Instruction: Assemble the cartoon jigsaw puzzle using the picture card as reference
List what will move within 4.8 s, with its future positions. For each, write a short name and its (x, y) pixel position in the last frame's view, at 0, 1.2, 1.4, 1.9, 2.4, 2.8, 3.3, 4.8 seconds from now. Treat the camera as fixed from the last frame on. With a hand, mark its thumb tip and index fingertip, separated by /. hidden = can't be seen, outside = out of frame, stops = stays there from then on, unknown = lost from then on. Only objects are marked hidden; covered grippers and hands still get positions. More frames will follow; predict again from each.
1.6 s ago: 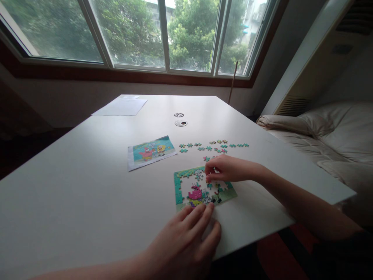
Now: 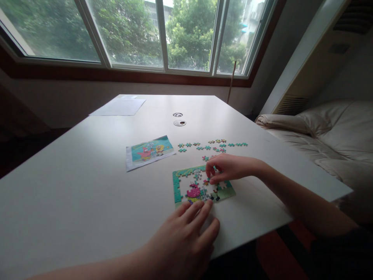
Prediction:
pink and teal jigsaw piece: (206, 182) (204, 182) (202, 183) (198, 181) stops
left hand: (211, 246)/(216, 225) (212, 247)/(216, 225) (211, 247)/(217, 225) (212, 246)/(216, 225) (212, 247)/(217, 224) (210, 244)/(214, 221) (210, 244)/(215, 221) (208, 227)/(210, 196)
right hand: (212, 183)/(210, 180) (207, 181)/(204, 180) (202, 181)/(198, 180) (199, 181)/(197, 181) (203, 174)/(201, 173) (199, 177)/(198, 175) (198, 179)/(200, 177) (201, 175)/(199, 174)

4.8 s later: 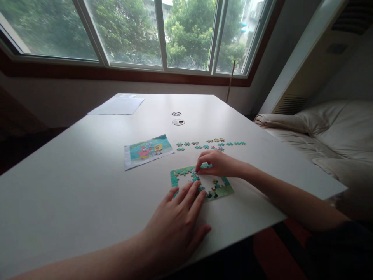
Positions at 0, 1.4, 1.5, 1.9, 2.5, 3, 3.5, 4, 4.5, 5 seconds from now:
left hand: (205, 224)/(207, 194) (208, 222)/(207, 195) (207, 223)/(207, 195) (206, 222)/(207, 195) (206, 224)/(210, 204) (208, 226)/(212, 213) (206, 236)/(215, 222) (202, 223)/(207, 213) (169, 188)/(176, 182) (170, 191)/(177, 184)
right hand: (199, 173)/(197, 173) (193, 176)/(195, 172) (194, 176)/(195, 172) (199, 176)/(196, 179) (203, 175)/(197, 181) (202, 177)/(197, 181) (204, 176)/(196, 180) (221, 156)/(220, 155) (231, 148)/(228, 147) (223, 154)/(222, 152)

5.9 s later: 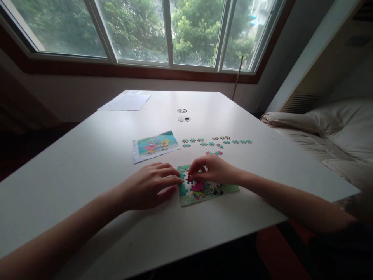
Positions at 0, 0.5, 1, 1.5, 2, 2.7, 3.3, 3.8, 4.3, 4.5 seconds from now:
teal jigsaw piece with pink edge: (189, 179) (186, 182) (185, 182) (184, 174) (185, 175) (184, 174) (184, 173) (189, 180) stops
left hand: (175, 188)/(184, 186) (175, 188)/(184, 186) (175, 189)/(184, 186) (179, 179)/(184, 180) (182, 178)/(183, 180) (182, 176)/(182, 180) (182, 174)/(181, 180) (173, 179)/(180, 182) (175, 185)/(184, 188) (176, 186)/(185, 188)

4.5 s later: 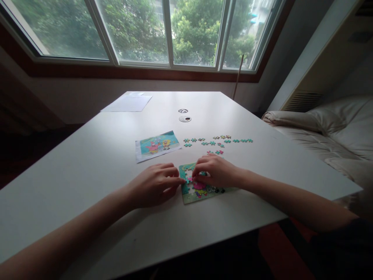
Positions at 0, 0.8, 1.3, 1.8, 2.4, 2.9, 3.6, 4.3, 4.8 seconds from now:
teal jigsaw piece with pink edge: (190, 180) (190, 181) (191, 180) (191, 180) (189, 181) (190, 179) (190, 181) (227, 154) hidden
right hand: (196, 178)/(195, 180) (195, 179)/(194, 180) (197, 175)/(196, 176) (198, 171)/(197, 171) (191, 184)/(190, 179) (192, 183)/(193, 177) (195, 183)/(192, 180) (228, 154)/(227, 154) (211, 147)/(210, 147)

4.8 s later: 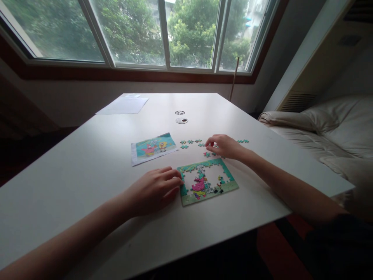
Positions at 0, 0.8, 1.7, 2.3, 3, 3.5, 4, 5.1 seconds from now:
multicoloured jigsaw piece: (217, 146) (217, 146) (217, 146) (217, 146) (217, 146) (217, 146) (218, 146) (202, 161)
right hand: (208, 149)/(207, 148) (205, 149)/(205, 148) (204, 149)/(204, 148) (215, 142)/(215, 142) (208, 153)/(210, 152) (223, 141)/(223, 143) (219, 148)/(221, 146) (204, 159)/(202, 157)

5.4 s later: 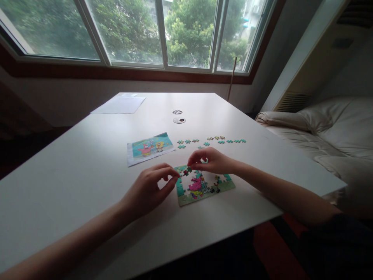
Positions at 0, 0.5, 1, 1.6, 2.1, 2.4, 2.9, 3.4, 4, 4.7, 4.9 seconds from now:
multicoloured jigsaw piece: (186, 172) (184, 177) (181, 169) (183, 167) (182, 171) (185, 166) (193, 177) (193, 179) stops
left hand: (177, 179)/(181, 181) (183, 181)/(182, 185) (181, 174)/(180, 179) (182, 176)/(181, 181) (182, 177)/(181, 183) (180, 176)/(181, 181) (179, 186)/(185, 187) (183, 194)/(194, 188) stops
right hand: (191, 169)/(189, 167) (184, 172)/(184, 168) (183, 178)/(184, 165) (186, 176)/(186, 165) (187, 178)/(185, 169) (190, 173)/(189, 165) (196, 183)/(194, 177) (198, 183)/(194, 177) (198, 183)/(193, 177) (198, 183)/(195, 184) (198, 187)/(197, 187)

